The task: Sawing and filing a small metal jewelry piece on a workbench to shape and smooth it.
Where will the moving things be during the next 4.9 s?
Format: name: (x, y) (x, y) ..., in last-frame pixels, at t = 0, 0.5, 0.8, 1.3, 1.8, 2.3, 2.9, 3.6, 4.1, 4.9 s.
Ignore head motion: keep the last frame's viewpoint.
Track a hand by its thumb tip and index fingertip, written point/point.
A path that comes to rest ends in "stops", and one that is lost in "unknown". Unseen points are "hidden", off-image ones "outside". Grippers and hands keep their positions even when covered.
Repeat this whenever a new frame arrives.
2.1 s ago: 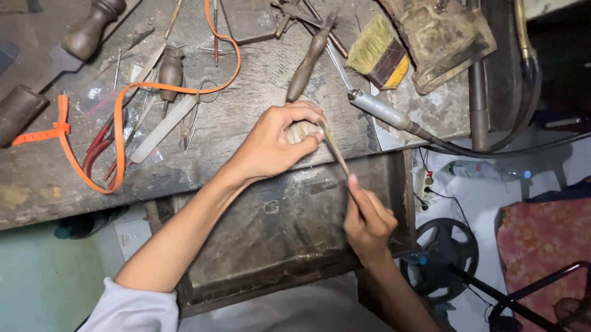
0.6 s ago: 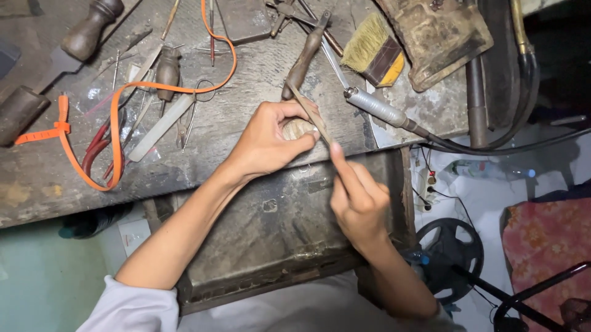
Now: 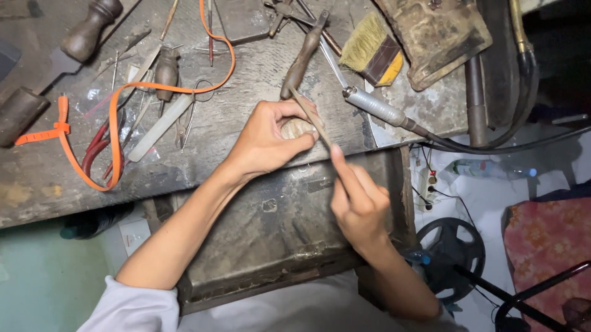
slim metal hand file: (322, 132) (339, 161) (323, 116) (343, 156) (337, 160) (334, 162) (333, 168) (333, 164) (317, 125) (335, 168)
left hand: (314, 139)/(320, 127) (313, 137)/(314, 129) (314, 140)/(318, 124) (314, 130)/(324, 119) (306, 119)/(322, 120) (311, 130)/(320, 120) (311, 132)/(319, 123) stops
right hand: (345, 167)/(333, 152) (353, 183)/(345, 170) (341, 152)/(334, 134) (352, 186)/(359, 168) (346, 191)/(351, 173) (341, 183)/(341, 168) (341, 192)/(339, 178) (342, 187)/(334, 174) (332, 162)/(323, 149) (338, 191)/(341, 178)

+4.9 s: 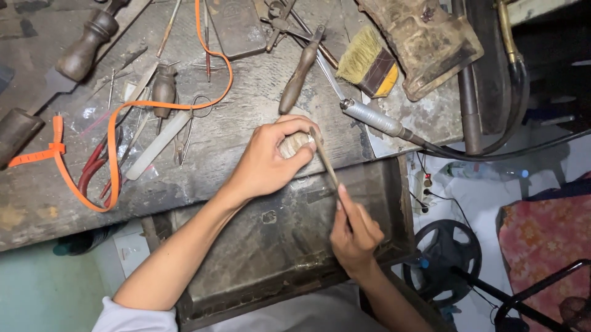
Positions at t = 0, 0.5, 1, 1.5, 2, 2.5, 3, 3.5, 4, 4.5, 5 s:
slim metal hand file: (335, 180) (315, 136) (314, 131) (319, 147) (331, 169) (334, 183) (335, 184) (333, 137) (338, 184) (336, 186) (331, 180)
right hand: (339, 202)/(341, 190) (329, 172)/(322, 158) (325, 159)/(316, 147) (331, 174)/(325, 162) (342, 192)/(336, 180) (342, 204)/(338, 191) (343, 205)/(340, 192) (344, 175)/(341, 157) (345, 205)/(341, 193) (341, 203)/(336, 195) (332, 202)/(329, 193)

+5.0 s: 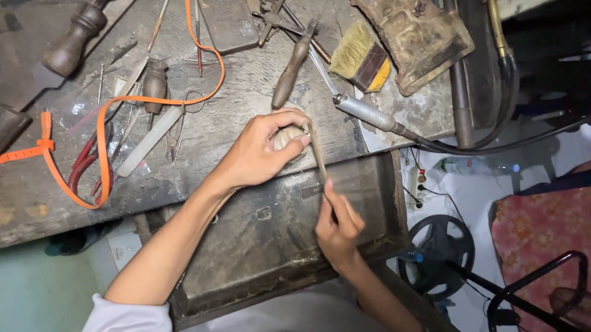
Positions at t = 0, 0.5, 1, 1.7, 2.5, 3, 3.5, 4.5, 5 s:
slim metal hand file: (323, 173) (322, 141) (317, 144) (304, 115) (335, 139) stops
small silver ring: (307, 134) (308, 136) (308, 136) (308, 137) (309, 130) (290, 146) (288, 158) (265, 171) (265, 171)
yellow-handled paintbrush: (361, 58) (361, 58) (361, 58) (361, 58) (361, 58) (362, 53) (351, 60) (349, 180) (315, 173)
left hand: (303, 139)/(310, 131) (305, 141)/(314, 123) (309, 144)/(312, 134) (308, 145)/(311, 138) (309, 136)/(314, 125) (286, 148)/(296, 136) (294, 166)/(286, 149) (268, 174)/(270, 163) (267, 165)/(268, 162)
right hand: (326, 196)/(322, 187) (328, 174)/(325, 159) (324, 174)/(320, 161) (318, 155)/(310, 140) (343, 156)/(341, 145) (349, 68)/(371, 44) (336, 77)/(364, 54) (361, 186)/(390, 162) (329, 180)/(345, 156)

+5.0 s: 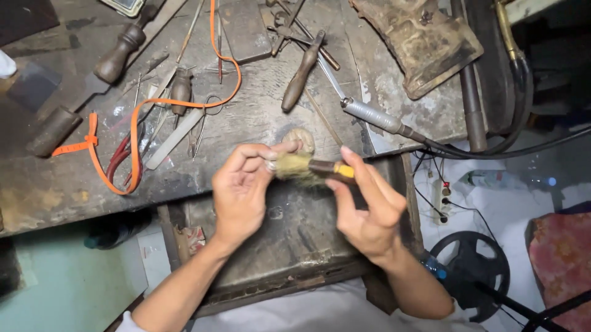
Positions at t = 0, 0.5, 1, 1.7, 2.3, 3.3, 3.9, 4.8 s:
slim metal hand file: (335, 138) (335, 138) (335, 138) (335, 138) (335, 138) (335, 138) (335, 138) (307, 182)
small silver ring: (272, 166) (269, 173) (266, 179) (280, 182) (291, 142) (304, 140) (287, 141) (290, 152)
yellow-handled paintbrush: (316, 168) (313, 178) (322, 193) (337, 176) (400, 69) (395, 59) stops
left hand: (273, 160)/(275, 157) (290, 181)/(292, 169) (251, 167)/(296, 169) (283, 190)/(278, 192) (286, 146)/(288, 133) (301, 143)/(302, 126) (289, 149)/(285, 143) (292, 156)/(287, 152)
right hand: (330, 175)/(343, 151) (325, 188)/(347, 162) (331, 204)/(357, 187) (350, 186)/(357, 171) (404, 73)/(431, 49) (335, 261)/(323, 257) (343, 168)/(352, 145) (315, 212)/(315, 192)

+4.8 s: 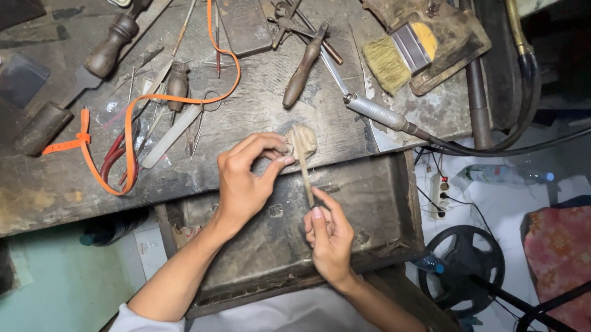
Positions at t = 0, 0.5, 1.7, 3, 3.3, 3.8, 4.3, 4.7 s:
slim metal hand file: (307, 181) (297, 153) (292, 184) (293, 173) (294, 141) (293, 145) (294, 166) (294, 155)
right hand: (315, 211)/(314, 190) (301, 188)/(301, 162) (286, 215)/(287, 195) (288, 205)/(289, 184) (295, 180)/(295, 154) (296, 185)/(295, 162) (292, 201)/(293, 179) (293, 193)/(294, 173)

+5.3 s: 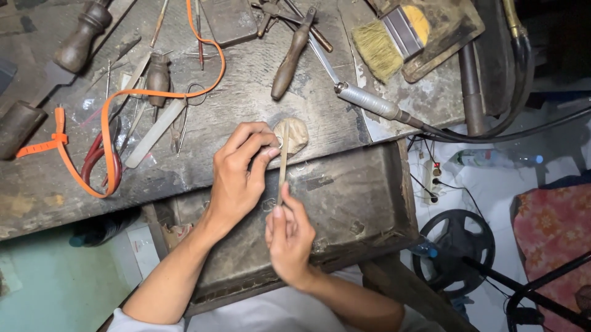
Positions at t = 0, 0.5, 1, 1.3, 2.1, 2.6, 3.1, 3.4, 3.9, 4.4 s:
slim metal hand file: (282, 181) (284, 160) (284, 144) (285, 179) (286, 157) (287, 172) (287, 177) (286, 149) (287, 158) (286, 174)
right hand: (279, 211)/(281, 188) (284, 198)/(285, 175) (285, 185)/(285, 162) (282, 213)/(285, 189) (285, 196)/(286, 173) (287, 207)/(289, 186) (287, 212)/(289, 189) (290, 188)/(290, 164) (288, 194)/(290, 171) (287, 203)/(289, 182)

